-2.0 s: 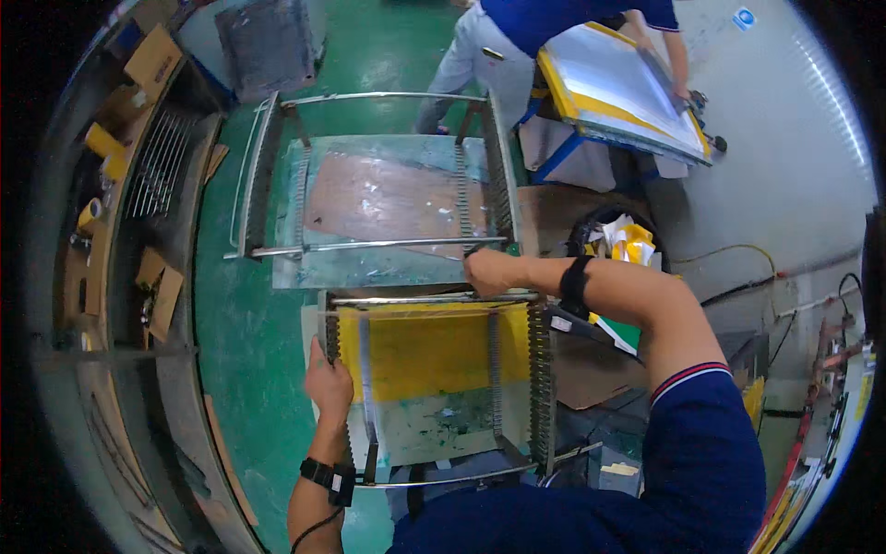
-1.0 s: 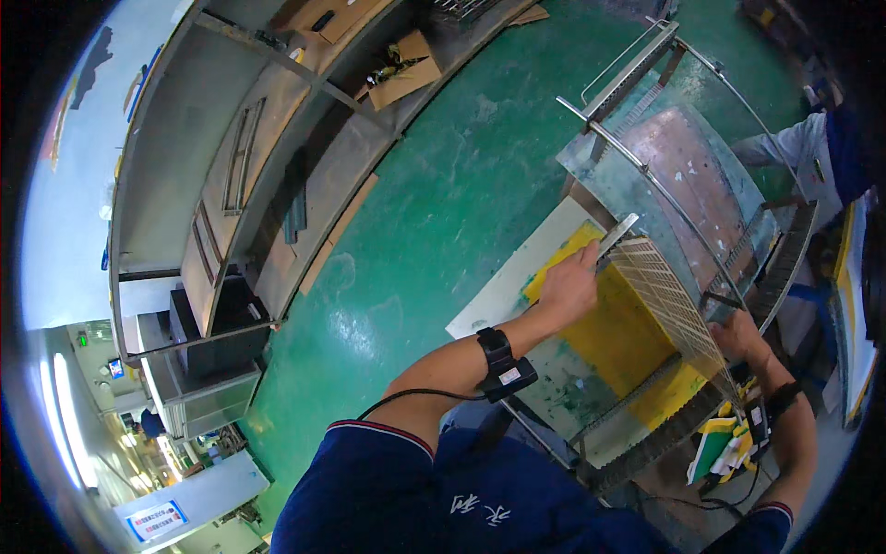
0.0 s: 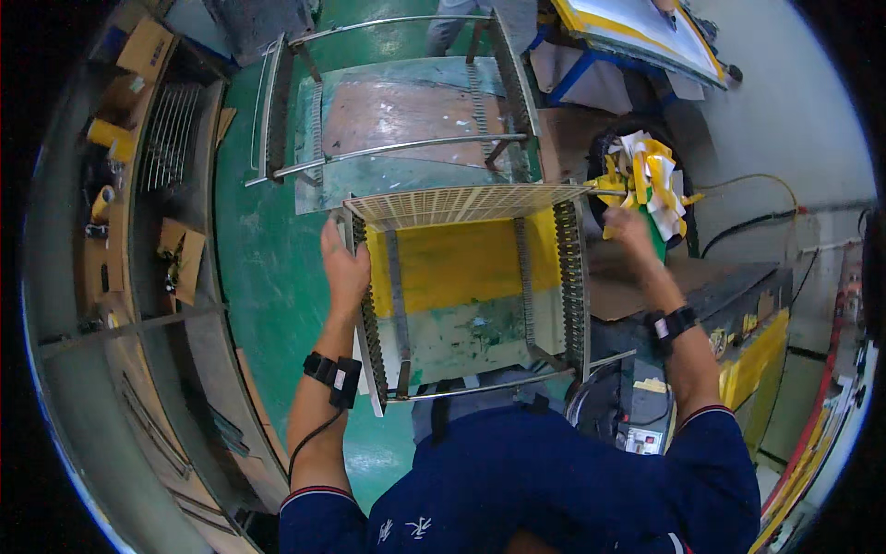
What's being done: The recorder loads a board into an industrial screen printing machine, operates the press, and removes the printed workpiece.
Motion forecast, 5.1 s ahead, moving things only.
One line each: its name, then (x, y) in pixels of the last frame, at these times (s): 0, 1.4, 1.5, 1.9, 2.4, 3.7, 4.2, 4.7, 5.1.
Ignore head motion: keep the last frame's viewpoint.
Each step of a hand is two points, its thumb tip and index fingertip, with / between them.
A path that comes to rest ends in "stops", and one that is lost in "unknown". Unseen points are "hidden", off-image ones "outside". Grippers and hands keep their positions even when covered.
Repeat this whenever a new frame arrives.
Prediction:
grid-patterned circuit board panel: (468, 205) (507, 252) (508, 326) (484, 414) (503, 402) (479, 345) stops
left hand: (359, 245)/(331, 217) (284, 372)/(221, 327) (325, 413)/(272, 376) (349, 447)/(311, 420) (359, 452)/(327, 435) (369, 380)/(374, 378) (373, 374)/(377, 378) (376, 364)/(380, 369) (376, 360)/(383, 362)
right hand: (609, 222)/(605, 216) (702, 285)/(742, 225) (700, 340)/(740, 285) (640, 437)/(678, 400) (629, 398)/(660, 362) (505, 364)/(508, 366) (513, 376)/(520, 370) (514, 366)/(519, 361) (515, 363)/(522, 366)

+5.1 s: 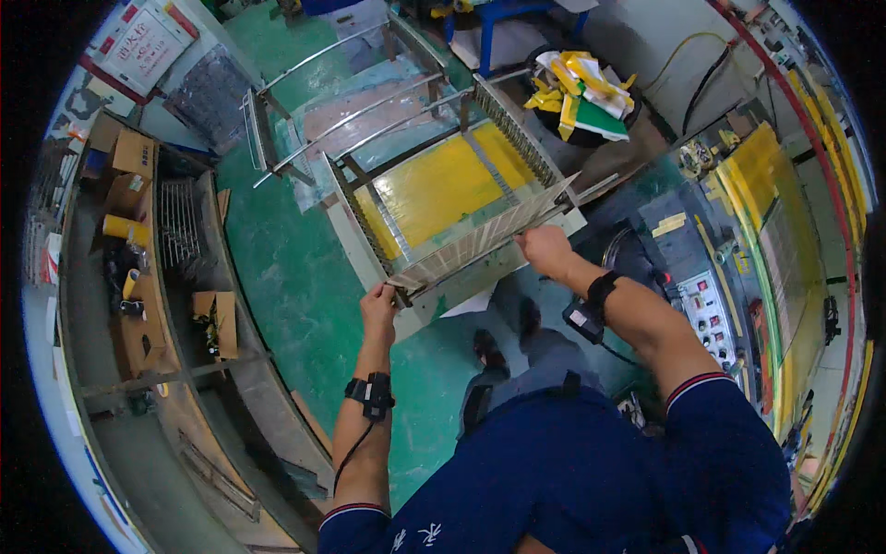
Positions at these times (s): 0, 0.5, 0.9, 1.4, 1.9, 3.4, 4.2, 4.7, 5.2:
grid-patterned circuit board panel: (482, 237) (478, 244) (471, 243) (475, 237) (472, 238) (670, 313) (606, 463) (616, 454) (616, 454)
left hand: (392, 283)/(399, 284) (384, 292)/(389, 292) (383, 291)/(388, 293) (385, 290)/(390, 286) (381, 294)/(383, 286) (614, 245)/(632, 222) (623, 396)/(632, 399) (614, 282)/(624, 273) (611, 249)/(623, 239)
right hand: (522, 245)/(532, 249) (511, 247)/(525, 252) (512, 247)/(523, 250) (513, 243)/(522, 250) (531, 240)/(536, 241) (686, 420)/(679, 406) (576, 490)/(578, 489) (597, 411)/(598, 409) (564, 394)/(571, 397)

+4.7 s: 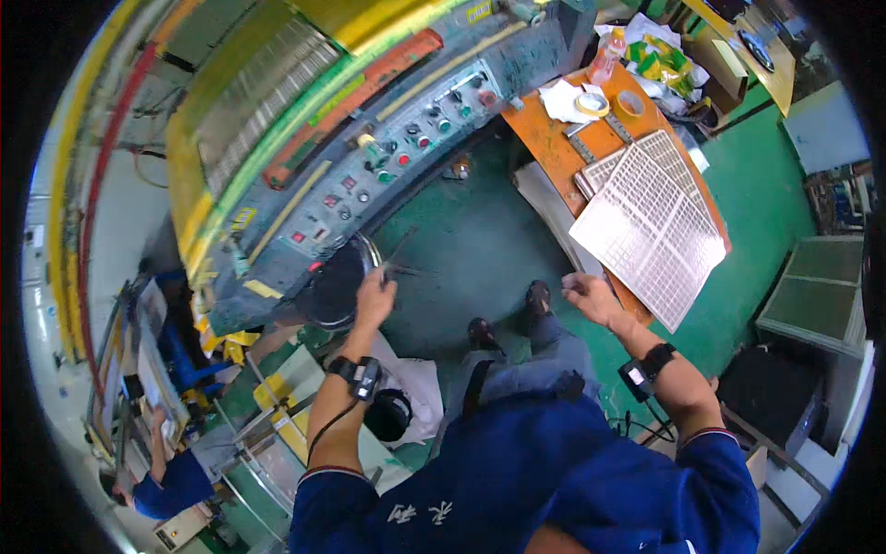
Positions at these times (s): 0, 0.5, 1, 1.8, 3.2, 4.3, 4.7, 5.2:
white paper sheet: (554, 215) (554, 215) (562, 202) (567, 209) (297, 371) hidden hidden hidden
left hand: (392, 285)/(382, 266) (364, 275)/(350, 260) (351, 280)/(334, 266) (348, 284)/(330, 270) (279, 352)/(286, 333) (246, 242)/(239, 233) (262, 232)/(257, 216) (245, 217)/(238, 212)
right hand: (566, 294)/(567, 283) (571, 261)/(577, 250) (581, 239)/(588, 226) (576, 227)/(583, 229) (404, 250)/(406, 216) (333, 50)/(343, 31) (360, 66)/(366, 42) (349, 78)/(354, 51)

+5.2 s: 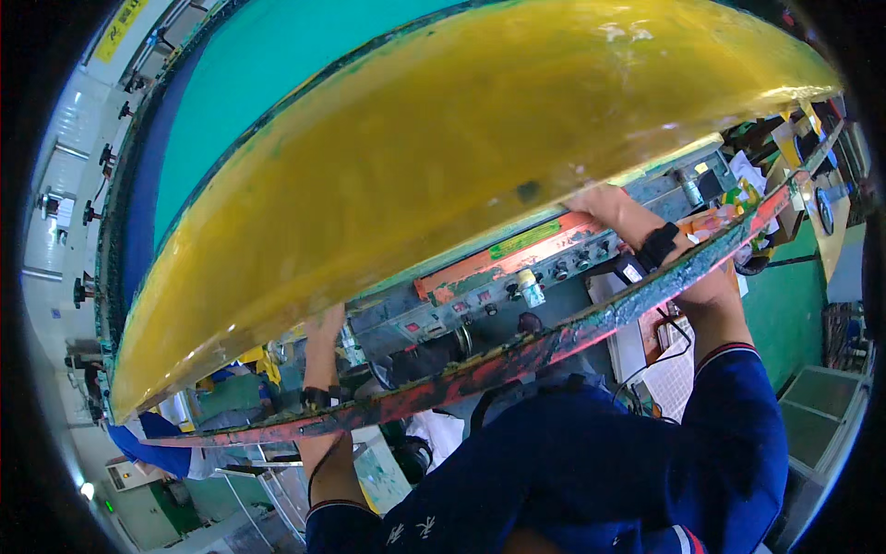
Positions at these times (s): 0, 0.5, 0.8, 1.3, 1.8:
white paper sheet: hidden (432, 255) (415, 205) stops
left hand: (333, 287)/(319, 273) (336, 314)/(313, 299) (325, 356)/(309, 333) (144, 544)/(108, 484) (52, 281)/(78, 281)
right hand: (523, 182)/(534, 148) (524, 197)/(530, 162) (560, 233)/(563, 203) (566, 357)/(566, 338) (622, 322)/(618, 306)

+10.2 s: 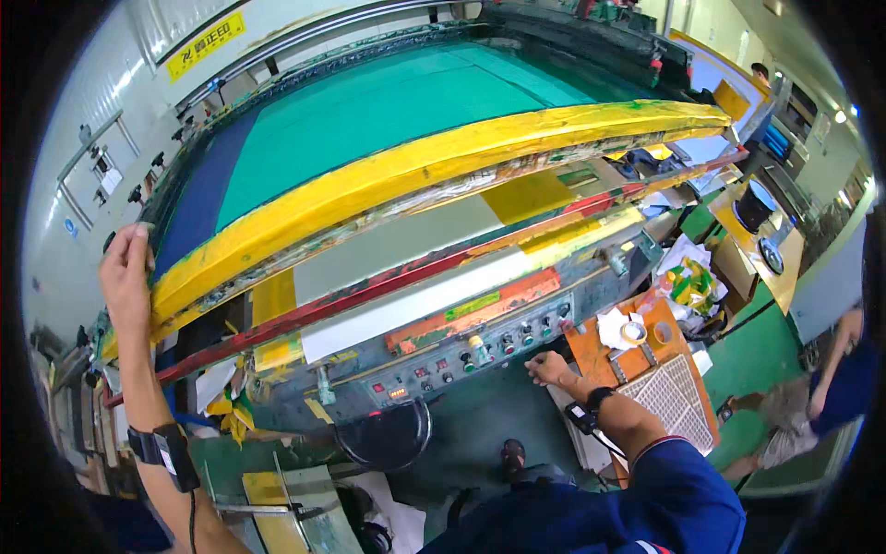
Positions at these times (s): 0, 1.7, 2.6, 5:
left hand: (141, 227)/(147, 231) (112, 223)/(116, 221) (157, 192)/(159, 202) (113, 211)/(111, 208)
right hand: (528, 362)/(530, 368) (521, 327)/(535, 330) (542, 328)/(536, 338) (524, 326)/(527, 332)

